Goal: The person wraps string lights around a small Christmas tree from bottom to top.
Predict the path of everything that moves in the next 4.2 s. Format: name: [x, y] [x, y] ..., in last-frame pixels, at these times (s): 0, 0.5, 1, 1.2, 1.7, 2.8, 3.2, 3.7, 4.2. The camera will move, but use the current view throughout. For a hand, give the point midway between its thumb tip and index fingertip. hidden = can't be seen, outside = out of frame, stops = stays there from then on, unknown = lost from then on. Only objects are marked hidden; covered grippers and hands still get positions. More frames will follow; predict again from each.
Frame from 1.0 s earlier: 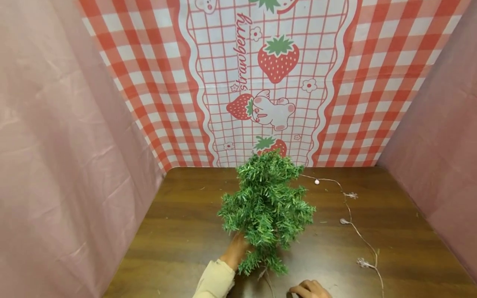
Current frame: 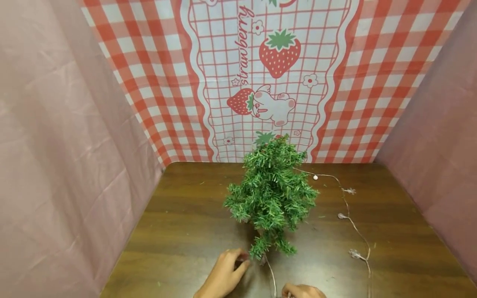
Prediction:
string lights with snowflakes and bulbs: [345, 233] [341, 257] [289, 265] [289, 262] [313, 249] [337, 218] [333, 202] [333, 199] [328, 200]
left hand: [256, 255] [267, 284] [249, 263] [251, 253] [261, 242] [285, 237] [286, 237] [285, 236] [277, 239]

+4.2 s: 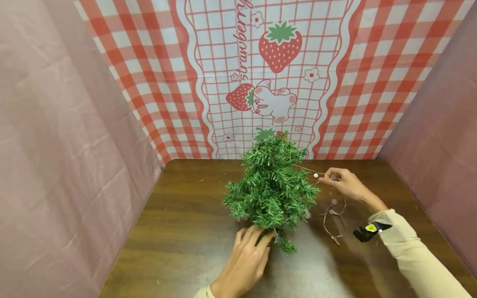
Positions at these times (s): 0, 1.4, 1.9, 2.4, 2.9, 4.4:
string lights with snowflakes and bulbs: [329, 199] [327, 173] [320, 171] [317, 160] [314, 161] [284, 121]
left hand: [277, 239] [213, 202] [202, 181] [206, 162] [222, 146] [249, 105]
right hand: [325, 180] [335, 163] [338, 160] [332, 138] [325, 137] [272, 106]

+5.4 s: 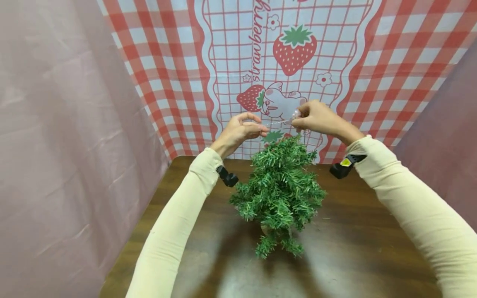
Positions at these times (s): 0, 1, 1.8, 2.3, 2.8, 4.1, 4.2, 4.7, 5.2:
string lights with snowflakes and bulbs: [289, 124] [298, 126] [302, 113] [292, 123] [286, 132] [282, 110] [283, 110] [284, 113] [282, 119]
left hand: [266, 125] [250, 138] [263, 120] [253, 126] [235, 137] [218, 132] [217, 134] [217, 139] [214, 146]
right hand: [301, 126] [340, 125] [336, 103] [325, 115] [319, 133] [339, 102] [342, 99] [351, 98] [340, 109]

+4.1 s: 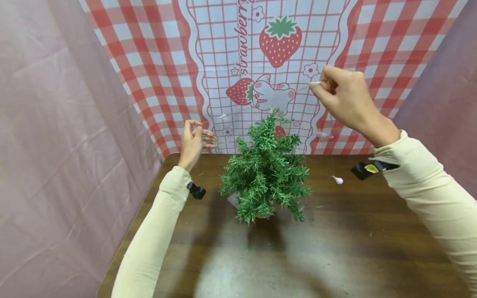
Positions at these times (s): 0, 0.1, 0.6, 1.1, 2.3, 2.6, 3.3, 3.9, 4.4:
string lights with snowflakes and bulbs: [268, 101] [268, 101] [270, 103] [268, 108] [251, 131] [258, 153] [264, 163] [257, 189] [271, 199]
left hand: [207, 126] [206, 128] [207, 133] [203, 140] [201, 157] [221, 171] [220, 156] [217, 179] [216, 185]
right hand: [321, 90] [324, 87] [331, 84] [320, 95] [288, 96] [296, 115] [312, 144] [299, 182] [326, 184]

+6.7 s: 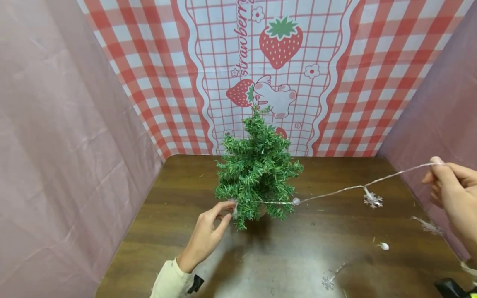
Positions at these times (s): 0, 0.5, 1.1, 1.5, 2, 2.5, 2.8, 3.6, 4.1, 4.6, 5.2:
small green Christmas tree: [257, 172] [257, 172] [257, 172] [257, 172] [257, 172] [257, 172] [257, 172] [268, 174] [283, 181] stops
string lights with snowflakes and bulbs: [350, 189] [356, 182] [353, 176] [349, 166] [332, 162] [328, 164] [318, 156] [311, 158] [322, 158] [327, 166] [340, 161]
left hand: [238, 208] [243, 214] [292, 216] [321, 206] [310, 197] [304, 203] [272, 183] [251, 169] [262, 180] [244, 170] [241, 143]
right hand: [431, 172] [450, 172] [427, 152] [398, 137] [376, 132] [356, 125] [343, 119] [322, 118] [316, 118] [330, 128] [354, 117]

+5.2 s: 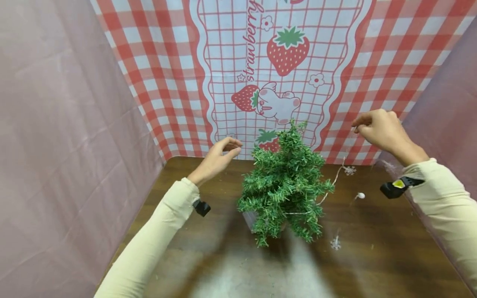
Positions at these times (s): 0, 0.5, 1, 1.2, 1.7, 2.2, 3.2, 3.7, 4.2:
string lights with snowflakes and bulbs: [342, 168] [327, 166] [316, 145] [311, 137] [304, 129] [287, 120] [305, 128] [306, 129] [310, 117]
left hand: [246, 147] [257, 124] [265, 114] [271, 114] [281, 109] [282, 114] [267, 127] [256, 126] [255, 124]
right hand: [357, 126] [333, 113] [310, 115] [303, 114] [294, 116] [300, 123] [327, 133] [358, 135] [368, 114]

